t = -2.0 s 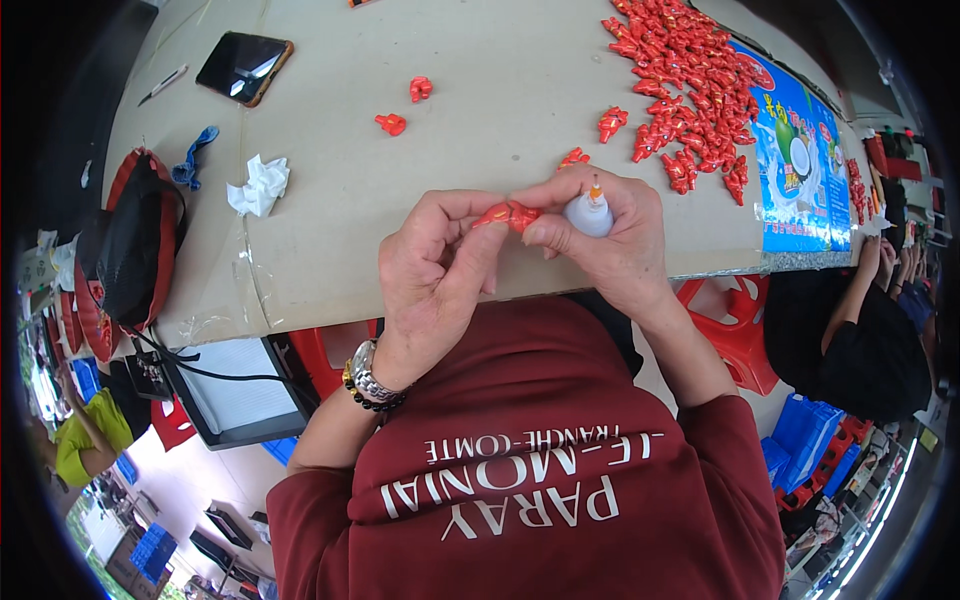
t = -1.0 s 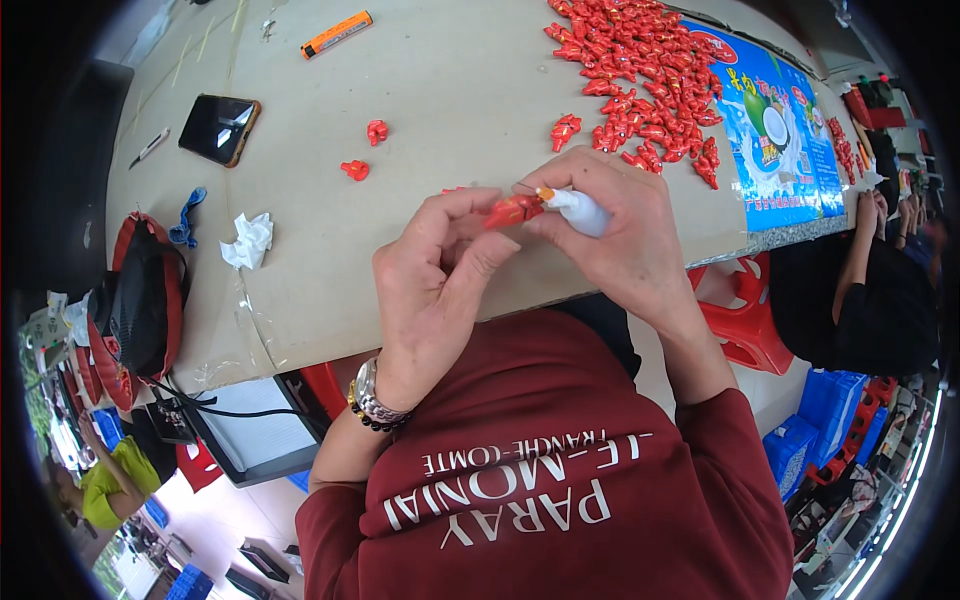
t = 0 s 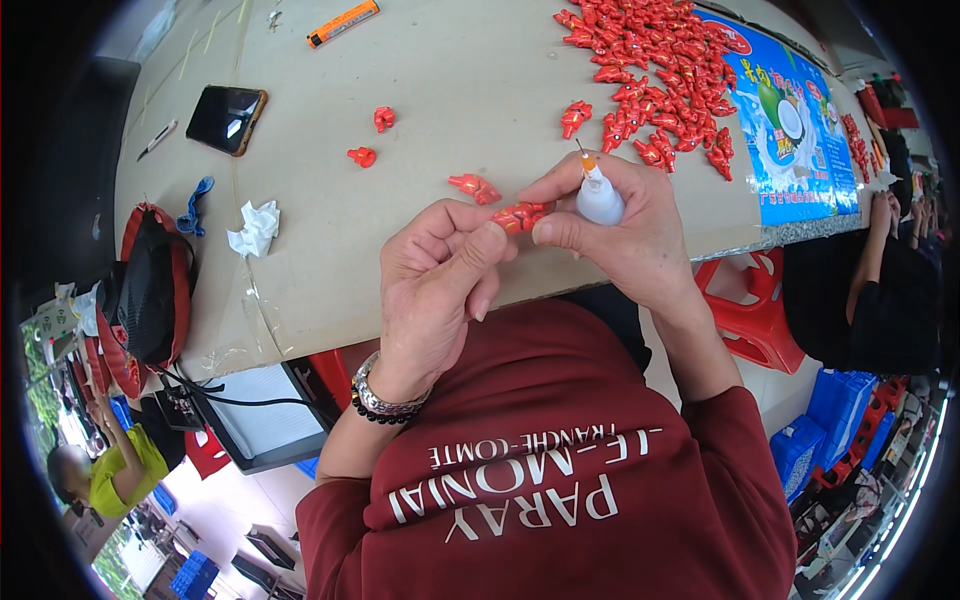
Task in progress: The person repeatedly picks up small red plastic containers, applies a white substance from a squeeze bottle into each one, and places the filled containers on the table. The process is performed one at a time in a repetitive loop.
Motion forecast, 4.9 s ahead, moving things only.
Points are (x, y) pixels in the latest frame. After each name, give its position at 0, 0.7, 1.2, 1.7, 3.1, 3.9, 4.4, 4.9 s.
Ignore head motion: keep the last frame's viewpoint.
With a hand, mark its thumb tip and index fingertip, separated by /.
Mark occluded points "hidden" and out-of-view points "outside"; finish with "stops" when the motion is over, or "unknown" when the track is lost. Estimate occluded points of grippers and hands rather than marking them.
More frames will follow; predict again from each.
white squeeze glue bottle: (598, 195) (605, 218) (601, 204) (600, 196) (638, 162) (649, 162) (582, 173) (554, 211)
red plastic figure: (519, 217) (518, 227) (513, 223) (515, 224) (566, 180) (549, 167) stops
tapered red plastic piece: (362, 156) (362, 156) (362, 156) (362, 156) (362, 156) (365, 159) (400, 195) (431, 210)
left hand: (492, 227)/(502, 226) (487, 219)/(499, 225) (492, 229)/(494, 219) (492, 229)/(497, 217) (451, 225)/(434, 203) (359, 164)/(363, 142) (410, 204)/(401, 185) (430, 211)/(444, 198)
right hand: (528, 227)/(529, 198) (539, 230)/(533, 206) (530, 223)/(533, 206) (532, 216)/(537, 212) (591, 169)/(587, 172) (596, 166)/(590, 138) (570, 196)/(567, 149) (570, 221)/(571, 185)

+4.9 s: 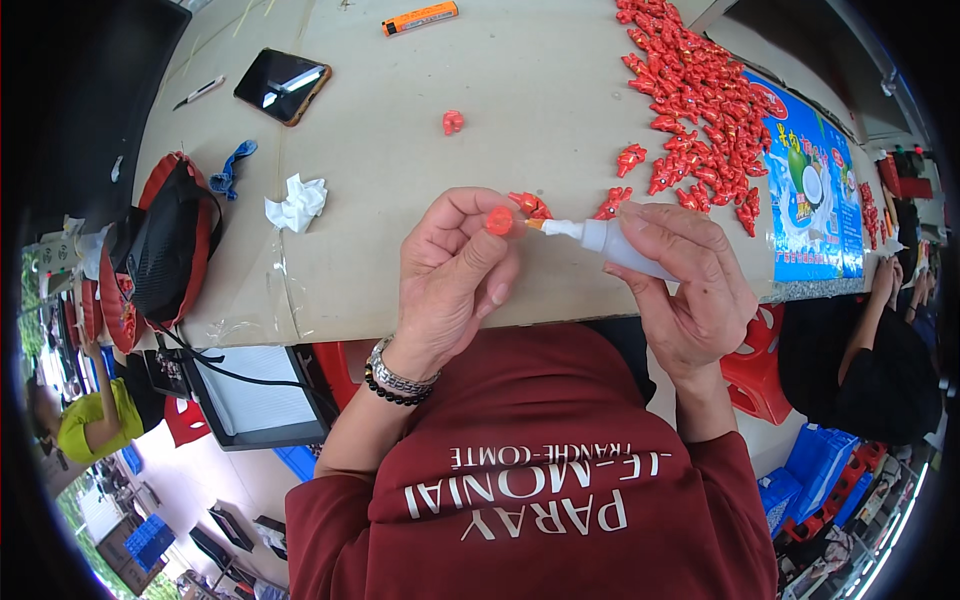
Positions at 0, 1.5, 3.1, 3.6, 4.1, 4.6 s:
left hand: (496, 222)/(507, 211) (497, 225)/(505, 211) (491, 220)/(477, 196) (470, 212)/(508, 217) (474, 216)/(512, 224) (472, 214)/(505, 227)
right hand: (621, 255)/(636, 224) (608, 251)/(623, 222) (606, 259)/(619, 229) stops

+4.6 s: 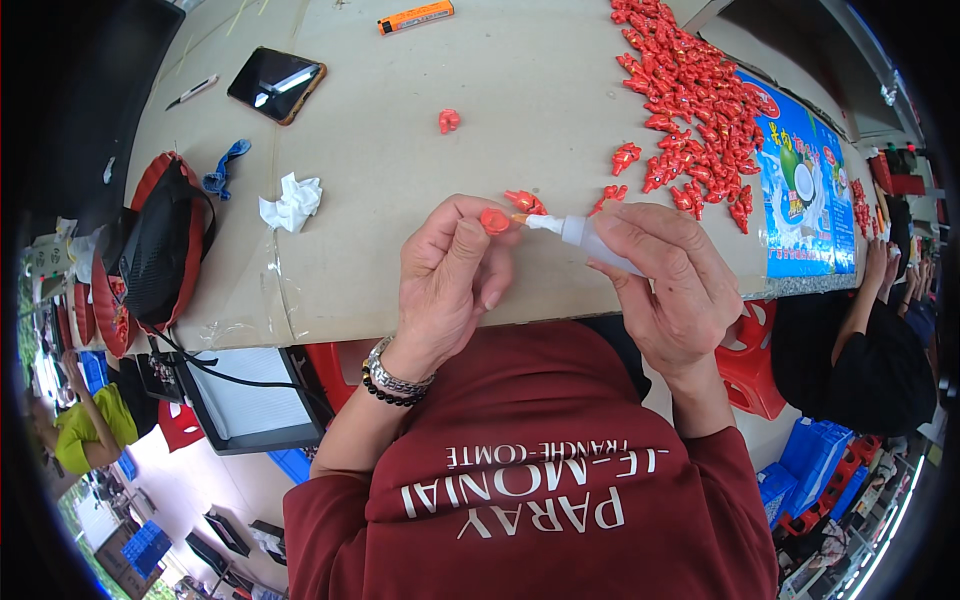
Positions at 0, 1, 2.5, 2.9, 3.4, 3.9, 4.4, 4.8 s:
white squeeze glue bottle: (591, 237) (631, 206) (595, 190) (614, 260) (608, 315) (592, 317) (597, 224) (602, 253)
tapered red plastic piece: (495, 220) (479, 213) (485, 225) (504, 236) (510, 245) stops
rounded red plastic piece: (449, 120) (449, 120) (507, 212) (517, 238) (525, 251) (522, 258) (528, 236) (534, 250)
left hand: (470, 211)/(503, 224) (467, 213)/(480, 204) (472, 228)/(486, 217) (496, 242)/(508, 226) (514, 258)/(511, 234) (514, 255)/(514, 244) (487, 230)/(511, 234) (507, 252)/(517, 247)
right hand: (604, 250)/(614, 222) (618, 217)/(632, 171) (529, 221)/(527, 195) (554, 240)/(565, 235) (558, 280)/(576, 267) (550, 273)/(560, 262) (531, 243)/(529, 212) (533, 261)/(537, 231)

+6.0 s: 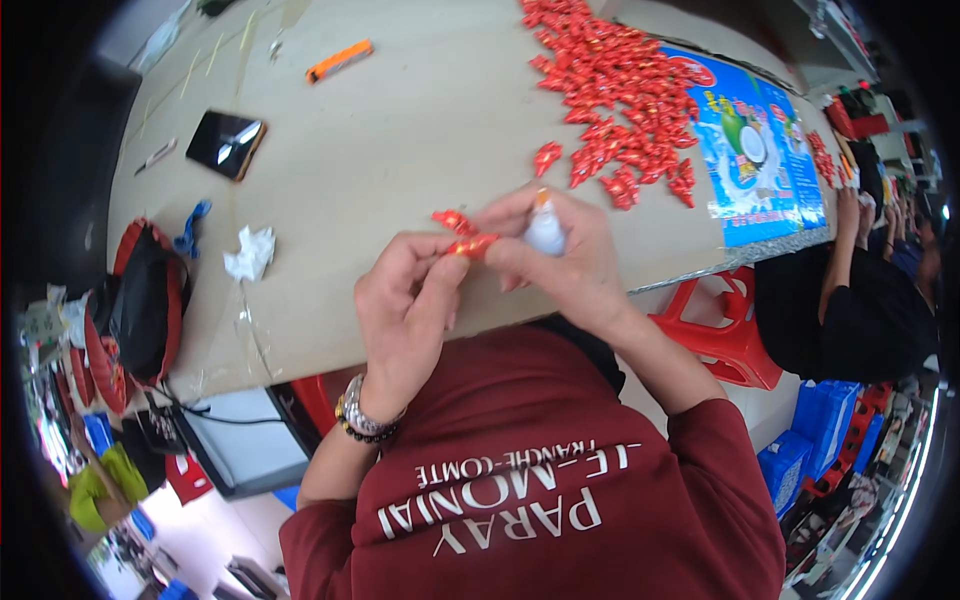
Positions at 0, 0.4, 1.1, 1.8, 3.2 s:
white squeeze glue bottle: (545, 229) (546, 261) (542, 276) (530, 288) (650, 251)
tapered red plastic piece: (462, 247) (471, 262) (473, 272) (465, 277) hidden
rounded red plastic piece: (483, 243) (488, 266) (492, 277) (481, 284) hidden
left hand: (453, 258)/(457, 249) (459, 261)/(468, 265) (464, 272)/(469, 280) (456, 280)/(457, 288) (470, 222)/(452, 213)
right hand: (487, 247)/(488, 235) (483, 282)/(482, 249) (484, 289)/(481, 260) (483, 294)/(485, 276) (622, 260)/(636, 233)

